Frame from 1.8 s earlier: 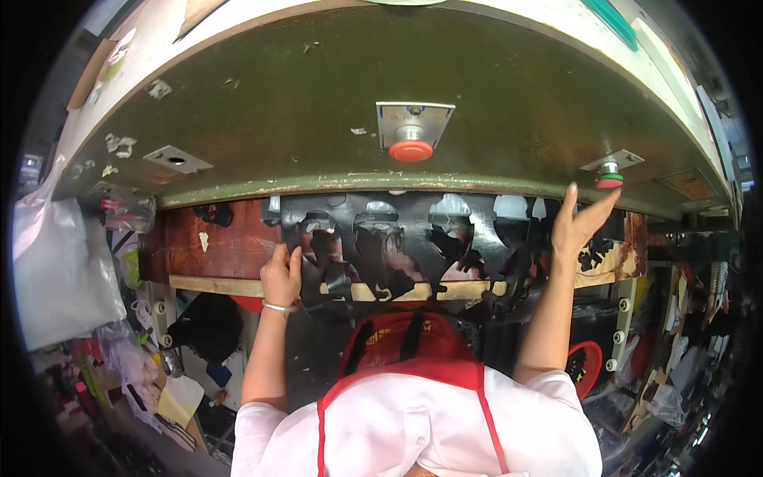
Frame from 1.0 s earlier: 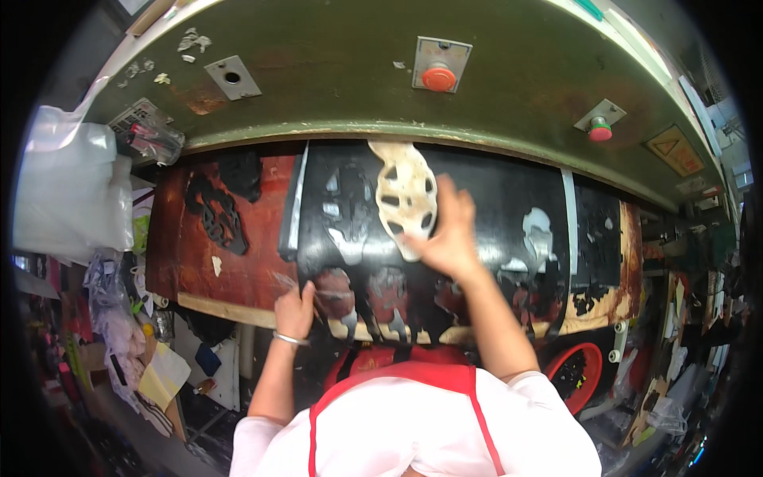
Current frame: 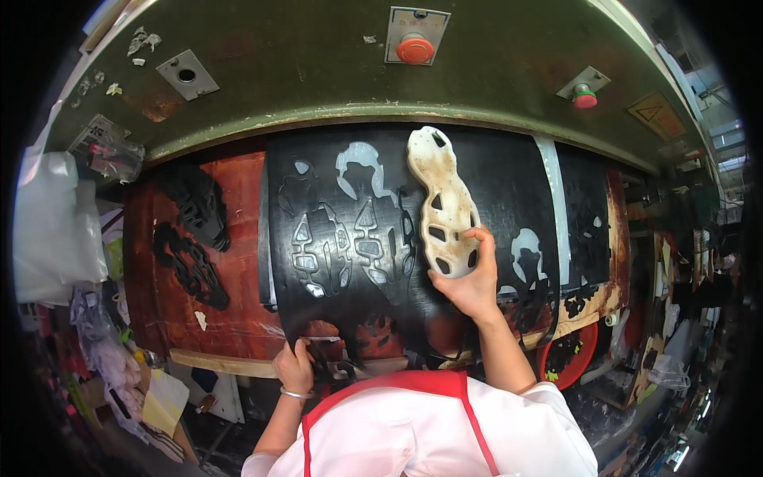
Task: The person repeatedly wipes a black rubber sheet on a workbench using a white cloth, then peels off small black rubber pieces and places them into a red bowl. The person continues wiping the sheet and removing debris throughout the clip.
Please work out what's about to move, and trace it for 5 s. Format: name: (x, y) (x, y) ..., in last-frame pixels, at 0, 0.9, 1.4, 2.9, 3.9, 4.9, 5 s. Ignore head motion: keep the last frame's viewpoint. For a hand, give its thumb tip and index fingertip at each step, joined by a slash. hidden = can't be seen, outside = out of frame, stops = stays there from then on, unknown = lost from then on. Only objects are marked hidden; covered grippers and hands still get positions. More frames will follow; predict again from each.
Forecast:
cream sole-shaped cutting die: (445, 203) (587, 299) (563, 279) (434, 146) (433, 211) (487, 208) (475, 196)
black rubber sheet: (408, 238) (427, 240) (427, 240) (399, 197) (408, 239) (403, 246) (400, 242)
reddish wooden cutting board: (381, 248) (409, 251) (409, 251) (396, 205) (397, 249) stops
left hand: (298, 339)/(305, 345) (416, 226)/(414, 208) (316, 176)/(304, 174) (273, 212)/(271, 221) (280, 329)/(291, 343) (290, 361)/(296, 373) (288, 359)/(296, 370)
right hand: (434, 273)/(464, 234) (600, 333)/(583, 297) (544, 339)/(557, 299) (553, 144)/(596, 147) (421, 274)/(457, 218) (482, 266)/(510, 229) (471, 250)/(499, 212)

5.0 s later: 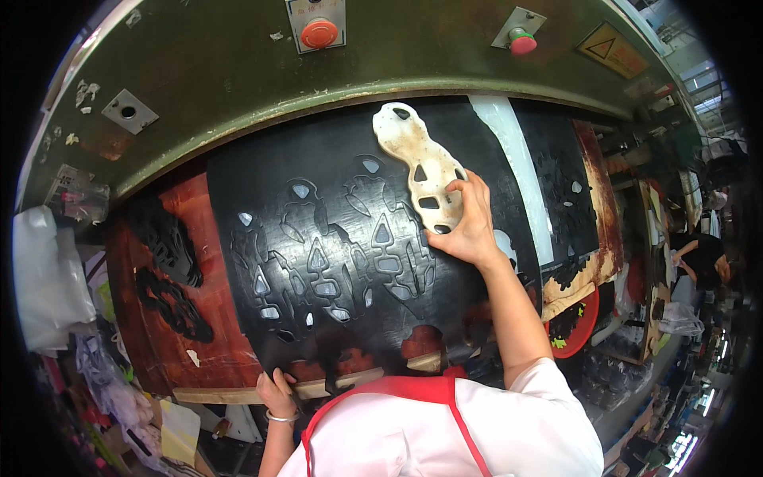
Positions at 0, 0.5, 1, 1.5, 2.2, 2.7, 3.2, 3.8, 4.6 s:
cream sole-shaped cutting die: (424, 168) (422, 138) (421, 111) (421, 111) (421, 165) (542, 207) (587, 253) (474, 182) (462, 139)
black rubber sheet: (367, 233) (362, 218) (339, 209) (360, 192) (371, 217) (375, 225) (378, 232) (361, 230) (352, 231)
reddish wooden cutting board: (364, 244) (359, 230) (351, 216) (366, 205) (373, 223) (394, 235) (394, 235) (394, 235) (379, 227)
left hand: (275, 368)/(285, 378) (256, 321)/(266, 332) (227, 254)/(238, 269) (229, 249)/(235, 263) (237, 287)/(215, 269) unknown
right hand: (432, 225)/(451, 179) (426, 189)/(464, 138) (453, 44)/(528, 38) (503, 165)/(507, 173) (430, 233)/(448, 175) (532, 261)/(555, 222) (598, 271)/(577, 250) (475, 233)/(503, 192) (464, 173)/(495, 139)

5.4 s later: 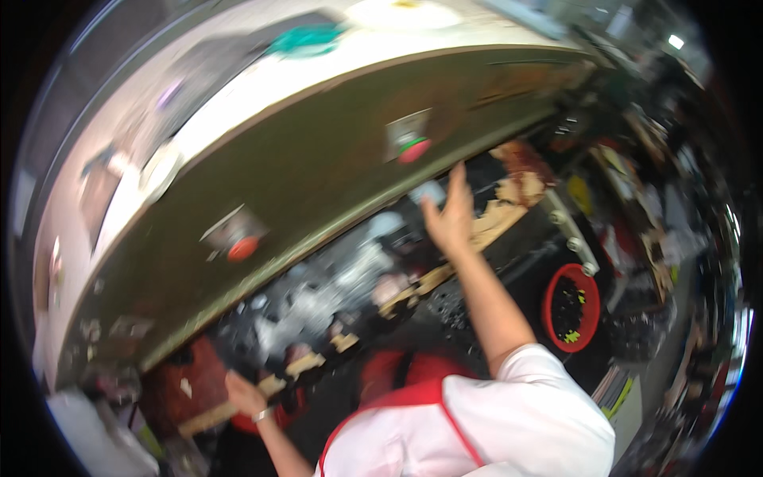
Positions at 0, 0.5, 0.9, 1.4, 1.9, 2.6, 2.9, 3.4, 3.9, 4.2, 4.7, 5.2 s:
cream sole-shaped cutting die: (394, 219) (392, 217) (393, 240) (496, 225) (550, 252) (554, 265) stops
black rubber sheet: (334, 292) (357, 288) (354, 321) (367, 313) (402, 330) (414, 323) (407, 342) (406, 374) (385, 361) (387, 366) (401, 372) (391, 330)
reddish wooden cutting board: (352, 292) (455, 255) (443, 389) stops
bunch of black rubber cut-outs: hidden hidden hidden hidden hidden (394, 264) (188, 198) (366, 350) (439, 367) (439, 362) (381, 330) (399, 332)
left hand: (231, 373)/(231, 371) (216, 372)/(209, 371) (242, 378)/(221, 374) (301, 378)/(281, 365) (449, 349)/(451, 327) (378, 249)/(394, 251) (80, 201)/(100, 180) (361, 348)/(364, 335) (441, 376)/(457, 366) (451, 378)/(457, 361) (359, 317)/(369, 309) (395, 327)/(398, 326)
right hand: (424, 198)/(461, 167) (444, 268)/(447, 277) (403, 291)/(405, 239) (489, 266)/(508, 231) (530, 285)/(551, 263) (425, 343)/(446, 305) (431, 342)/(452, 305) (469, 372)/(474, 361) (464, 349)/(461, 354) (474, 352)/(472, 365) (467, 362)/(474, 362) (407, 326)/(411, 324)

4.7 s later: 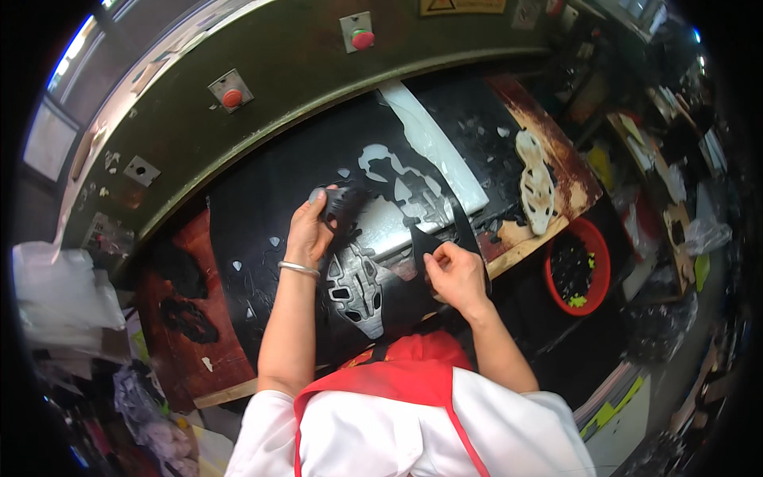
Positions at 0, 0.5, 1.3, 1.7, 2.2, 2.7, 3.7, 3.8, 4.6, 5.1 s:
black rubber sheet: (340, 227) (348, 206) (344, 230) (324, 246) (318, 246) (354, 217) (308, 261) (304, 261) (306, 257) (315, 254)
bunch of black rubber cut-outs: (342, 211) (361, 219) (204, 140) (363, 314) (343, 293) (214, 220) (324, 338) (323, 334) (310, 313) (137, 253)
left hand: (321, 190)/(334, 189) (357, 212)/(362, 213) (171, 131)/(180, 111) (381, 334)/(381, 314) (325, 275)/(341, 265) (187, 210)/(201, 202) (339, 347)/(336, 330) (334, 342)/(329, 323) (301, 304)/(308, 293) (69, 251)/(81, 234)
right hand: (426, 256)/(437, 262) (366, 209)/(376, 216) (370, 294)/(357, 257) (384, 283)/(365, 258) (371, 291)/(379, 300) (369, 277)/(372, 287) (348, 326)/(339, 290) (348, 327)/(339, 289) (322, 298)/(332, 311) (336, 295)/(352, 302)

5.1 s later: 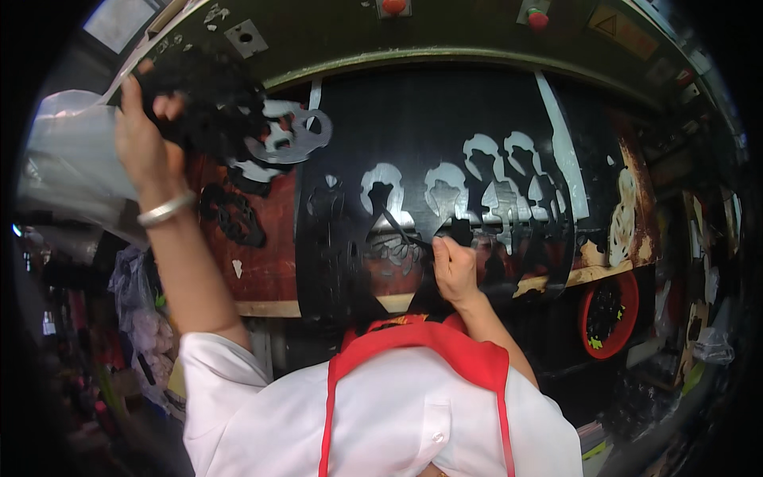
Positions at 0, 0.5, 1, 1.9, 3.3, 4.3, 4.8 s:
black rubber sheet: (435, 191) (420, 188) (418, 179) (426, 176) (418, 175) (404, 179) (404, 179)
bunch of black rubber cut-outs: (221, 110) (341, 258) (322, 223) (341, 204) (173, 191) (309, 133) (302, 140)
left hand: (130, 79)/(156, 65) (321, 292)/(334, 281) (261, 222)/(279, 216) (331, 210)/(341, 208) (102, 183)/(108, 182) (136, 215)/(133, 189) (125, 218)/(133, 196)
right hand: (430, 242)/(439, 255) (355, 307)/(362, 310) (383, 283)/(387, 281) (378, 228)/(393, 241) (450, 237)/(461, 246) (375, 169)/(336, 155) (349, 170)/(315, 153)

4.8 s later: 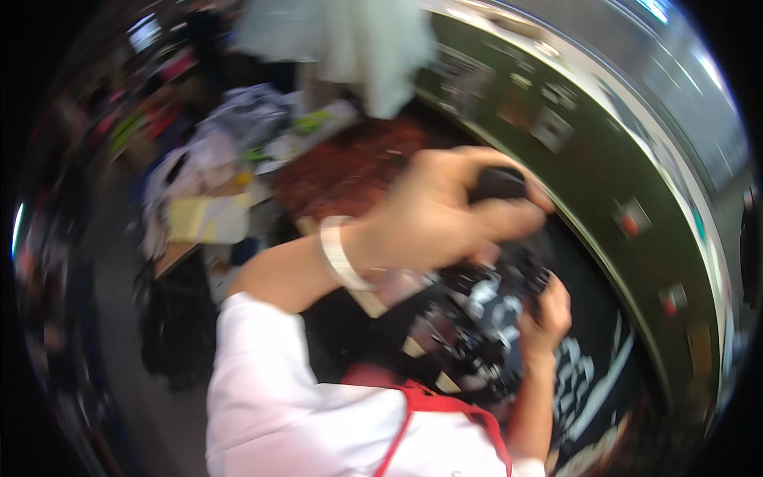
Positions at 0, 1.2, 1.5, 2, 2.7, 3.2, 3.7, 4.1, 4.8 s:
cream sole-shaped cutting die: (591, 455) (591, 455) hidden hidden hidden (574, 459) (587, 456) (566, 311) (532, 265)
black rubber sheet: (519, 328) (519, 328) (519, 328) (536, 320) (539, 327) (549, 348) (545, 337) (546, 323) (558, 308)
reddish wooden cutting board: (465, 286) (465, 286) (465, 286) (465, 286) (465, 286) (465, 286) (465, 286) (465, 286) (589, 255)
bunch of black rubber cut-outs: (515, 238) (399, 198) stops
left hand: (526, 211)/(527, 198) (412, 226)/(424, 217) (439, 262)/(447, 241) (502, 297)/(509, 269) (490, 298)/(498, 272) (467, 286)/(484, 265) (479, 286)/(489, 272) (481, 297)/(492, 277) (501, 261)/(511, 243)
right hand: (535, 300)/(538, 275) (550, 392)/(550, 386) (568, 400)/(565, 398) (549, 402)/(567, 397) (564, 448)/(588, 450) outside/(575, 461) (583, 469)/(583, 450) (538, 350)/(569, 335) (527, 280)/(564, 274)

